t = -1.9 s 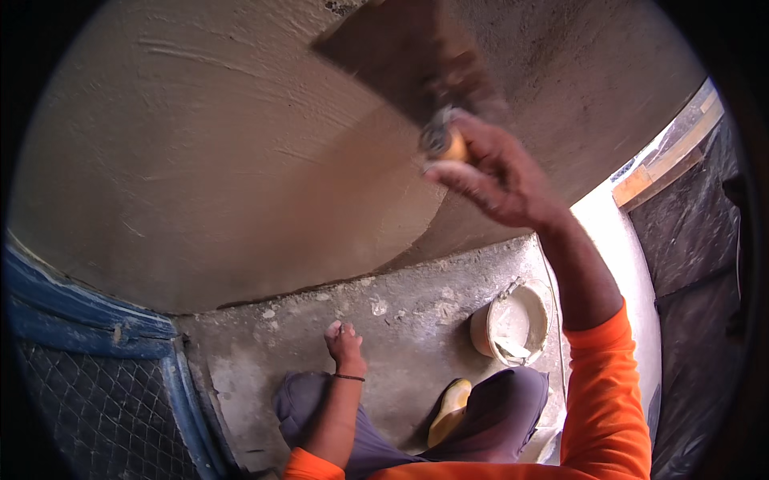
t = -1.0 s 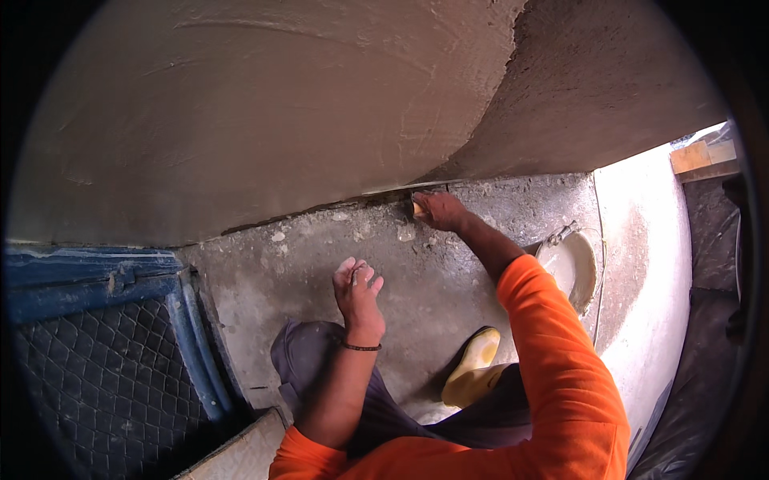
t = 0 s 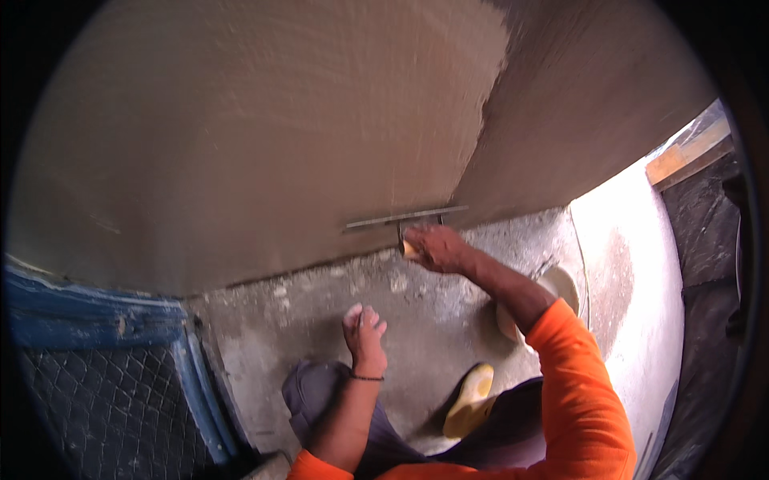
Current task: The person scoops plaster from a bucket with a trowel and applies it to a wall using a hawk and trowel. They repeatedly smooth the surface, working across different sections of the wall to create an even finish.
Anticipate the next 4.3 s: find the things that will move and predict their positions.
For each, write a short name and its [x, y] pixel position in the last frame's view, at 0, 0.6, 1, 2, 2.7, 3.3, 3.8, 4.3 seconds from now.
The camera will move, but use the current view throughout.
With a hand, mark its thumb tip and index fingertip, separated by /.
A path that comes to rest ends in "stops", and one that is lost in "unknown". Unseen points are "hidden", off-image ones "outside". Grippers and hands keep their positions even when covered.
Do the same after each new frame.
rectangular steel finishing trowel with wooden handle: [406, 221] outside hidden [436, 302] [435, 312] [438, 322] [427, 322] [422, 301]
small plaster-covered scooping trowel: [545, 346] [545, 346] [545, 346] [535, 335] [565, 304] [526, 312] [538, 307] [536, 316]
left hand: [368, 310]/[358, 306] [374, 304]/[362, 293] [399, 317]/[390, 297] [430, 319]/[430, 314] [424, 329]/[425, 317] [426, 337]/[429, 326] [415, 338]/[418, 322] [418, 317]/[415, 294]
right hand: [407, 258]/[411, 242] [436, 83]/[466, 50] unknown

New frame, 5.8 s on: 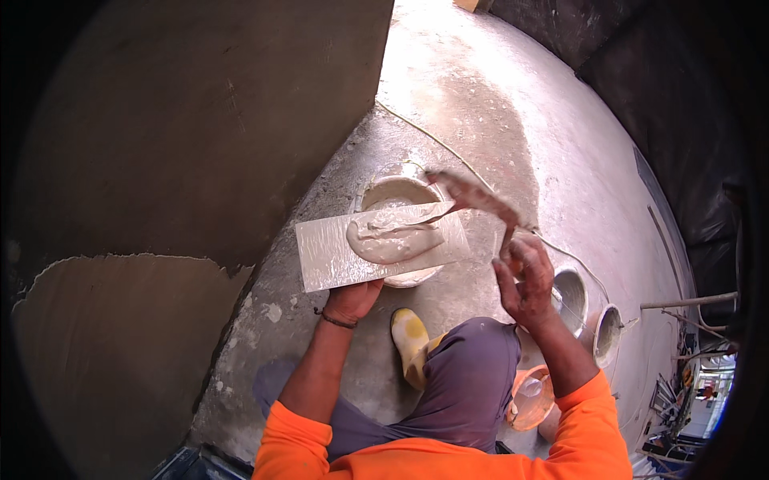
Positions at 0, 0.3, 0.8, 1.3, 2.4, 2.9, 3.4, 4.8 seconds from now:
rectangular steel finishing trowel with wooden handle: [382, 246] [345, 256] [209, 314] [159, 312] hidden hidden hidden [205, 264]
small plaster-covered scooping trowel: [481, 202] [443, 220] [397, 246] hidden [417, 253] stops
left hand: [356, 254]/[366, 229] [318, 269]/[331, 243] [202, 339]/[198, 312] [177, 337]/[163, 319] unknown
right hand: [498, 261]/[509, 242] [455, 256]/[463, 251] [407, 252]/[403, 232] [258, 339]/[233, 328] unknown

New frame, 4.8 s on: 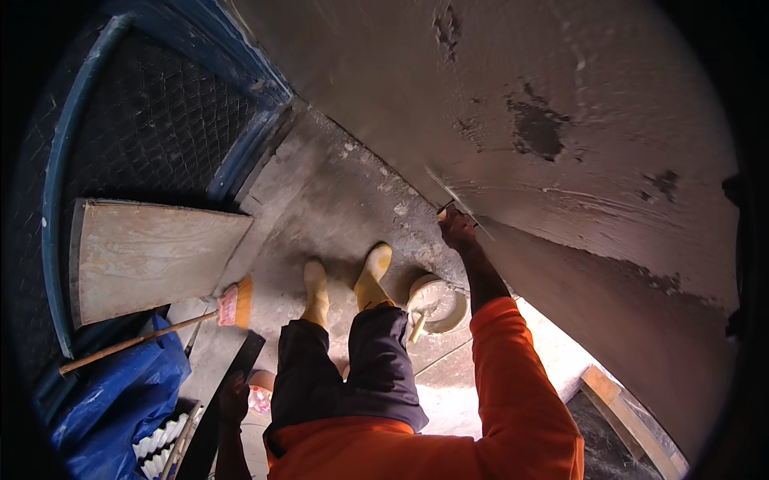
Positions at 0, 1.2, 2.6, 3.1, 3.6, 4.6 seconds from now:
rectangular steel finishing trowel with wooden handle: [454, 202] hidden [513, 213] [688, 262] hidden [495, 287]
left hand: [246, 386]/[240, 373] [266, 279]/[263, 269] [247, 339]/[244, 324] [276, 284]/[274, 278] [267, 273]/[264, 259] [303, 286]/[308, 264]

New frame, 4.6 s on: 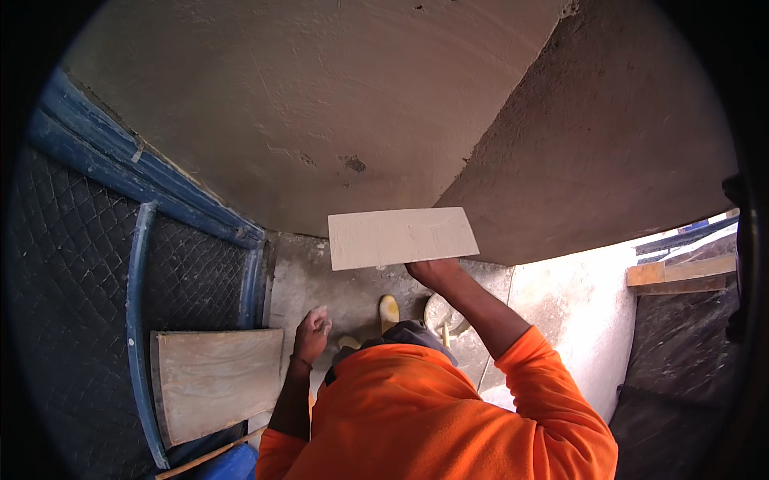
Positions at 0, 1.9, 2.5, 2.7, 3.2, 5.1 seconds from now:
rectangular steel finishing trowel with wooden handle: [401, 238] [366, 331] [379, 302] [393, 298] [440, 326] [347, 209]
small plaster-covered scooping trowel: [445, 325] [447, 322] [441, 316] [445, 315] [467, 333] [441, 322]
left hand: [328, 322]/[325, 309] [362, 338]/[362, 333] [373, 306]/[376, 302] [388, 301]/[389, 297] [430, 327]/[439, 317] [339, 222]/[343, 213]
right hand: [405, 249]/[398, 232] [441, 331]/[443, 333] [433, 333]/[438, 334] [439, 339]/[445, 338] [464, 360]/[473, 354] [438, 338]/[439, 325]

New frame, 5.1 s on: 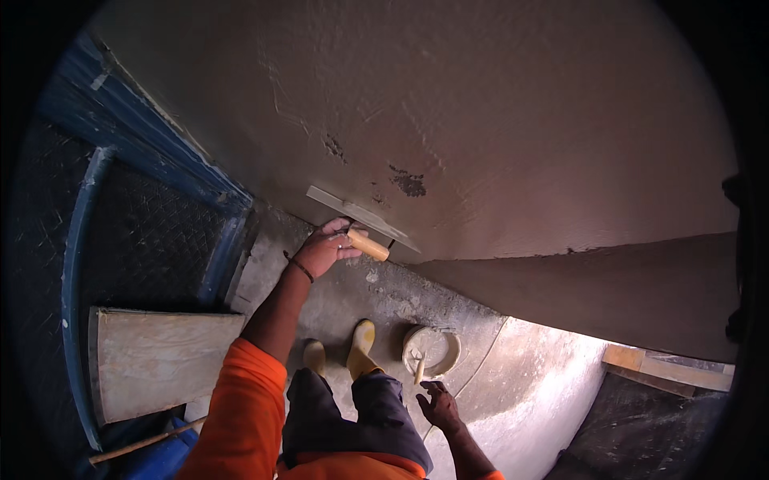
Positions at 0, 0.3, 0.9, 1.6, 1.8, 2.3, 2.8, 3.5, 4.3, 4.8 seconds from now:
rectangular steel finishing trowel with wooden handle: [363, 222] [382, 189] [352, 118] [333, 294] [366, 264] [385, 217] [457, 150] hidden [400, 239] [352, 160]
left hand: [347, 237]/[356, 225] [359, 215]/[369, 197] [260, 181]/[296, 119] [314, 314]/[317, 285] [250, 344]/[247, 324] [235, 424]/[229, 412] [236, 342]/[233, 334] [252, 282]/[249, 278] [241, 357]/[238, 345] [223, 377]/[220, 367]
right hand: [419, 398]/[425, 383] [429, 367]/[433, 349] [427, 340]/[448, 340] [324, 312]/[336, 295] [344, 280]/[358, 269] [363, 241]/[378, 231] [407, 205]/[448, 195] unknown

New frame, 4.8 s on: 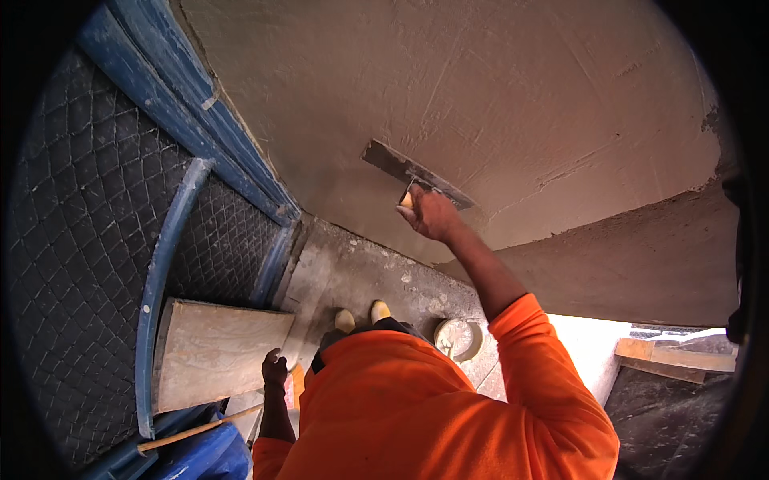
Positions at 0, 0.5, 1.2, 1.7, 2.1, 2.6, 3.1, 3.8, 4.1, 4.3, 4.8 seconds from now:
rectangular steel finishing trowel with wooden handle: [416, 176] [411, 246] [432, 186] [618, 63] hidden hidden hidden hidden outside [480, 85] [450, 189]
left hand: [283, 359]/[279, 351] [284, 368]/[280, 360] [276, 359]/[274, 350] [297, 297]/[294, 295] [312, 246]/[311, 246] [320, 232]/[320, 233] [321, 235]/[320, 235] [310, 284]/[309, 285] [306, 312]/[301, 317] [296, 322]/[295, 324] [283, 338]/[280, 331]
right hand: [399, 207]/[415, 199] [399, 263]/[409, 251] [413, 217]/[430, 207] [585, 123]/[615, 126] unknown

